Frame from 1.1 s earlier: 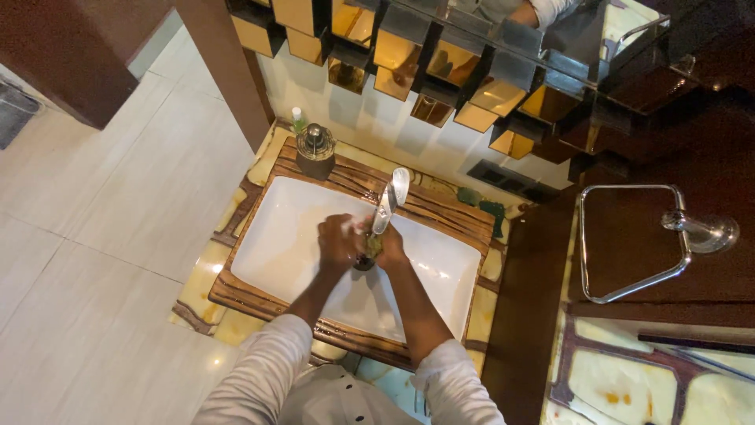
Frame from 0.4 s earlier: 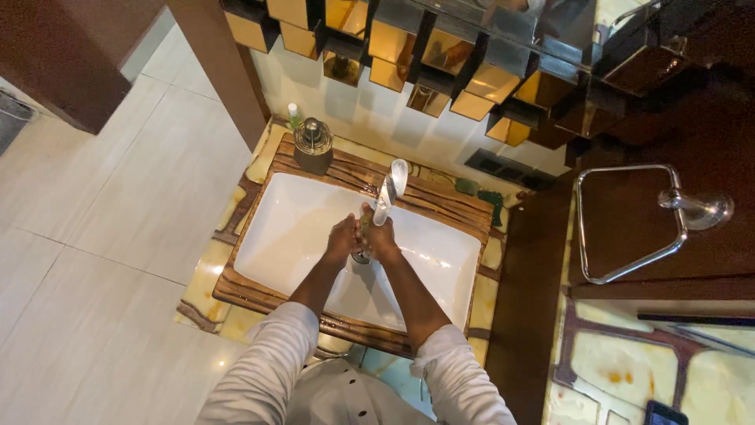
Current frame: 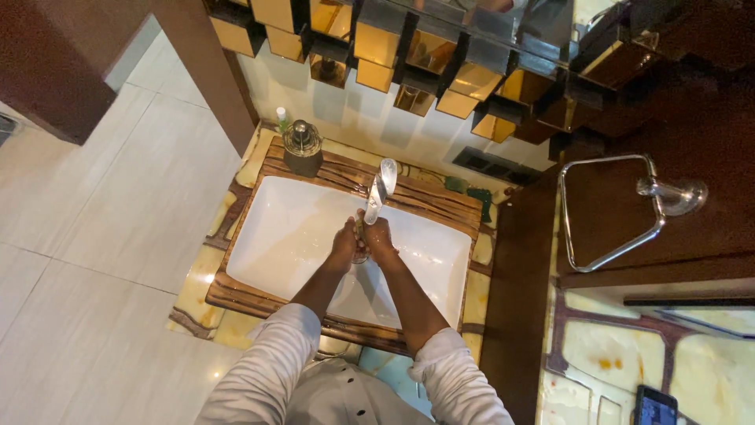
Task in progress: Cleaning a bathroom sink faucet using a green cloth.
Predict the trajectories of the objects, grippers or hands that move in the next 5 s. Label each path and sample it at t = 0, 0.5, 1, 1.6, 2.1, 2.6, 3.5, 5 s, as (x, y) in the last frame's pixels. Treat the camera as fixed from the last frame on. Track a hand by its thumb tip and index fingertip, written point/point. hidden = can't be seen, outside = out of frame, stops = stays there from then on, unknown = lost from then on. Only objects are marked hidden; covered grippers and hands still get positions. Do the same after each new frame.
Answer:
green cloth: (360, 231) (367, 245) (383, 238) (369, 242) (370, 267) (415, 250) (396, 254) (385, 267)
left hand: (349, 218)/(360, 233) (399, 173)/(378, 147) (364, 172)/(353, 142) (355, 231)/(360, 228) (370, 241)/(358, 231) (352, 236)/(346, 239) (382, 252)/(385, 242) (379, 244)/(380, 255)
right hand: (360, 210)/(358, 227) (366, 226)/(366, 231) (383, 233)/(381, 225) (395, 238)/(394, 226) (374, 241)/(357, 237) (418, 217)/(411, 237) (406, 245)/(406, 233) (394, 253)/(396, 245)

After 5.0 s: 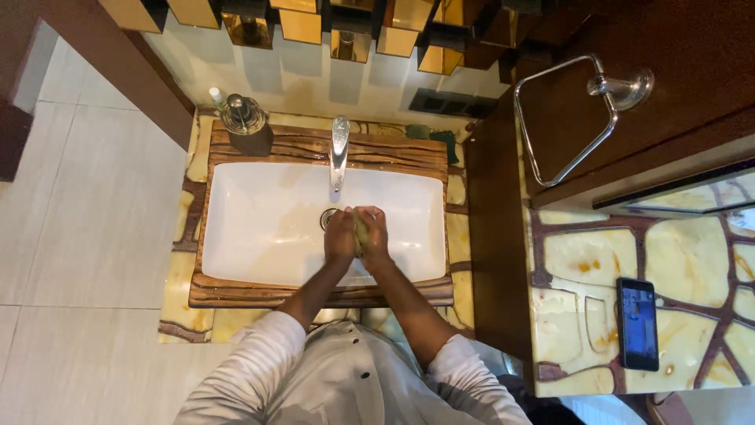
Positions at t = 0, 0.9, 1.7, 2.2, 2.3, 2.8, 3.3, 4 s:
green cloth: (359, 231) (398, 202) (404, 192) (394, 202) (395, 202) (396, 207) (381, 207) (355, 217)
left hand: (347, 210)/(351, 221) (346, 209)/(343, 215) (351, 215)/(351, 217) (364, 216)/(371, 221) (366, 218)/(373, 220) (371, 215)/(377, 218) (368, 211)/(377, 208) (354, 188)/(358, 214)
right hand: (364, 215)/(364, 207) (402, 171)/(401, 198) (399, 173)/(401, 201) (377, 187)/(383, 212) (377, 188)/(382, 212) (382, 191)/(385, 215) (375, 196)/(375, 191) (357, 209)/(356, 194)

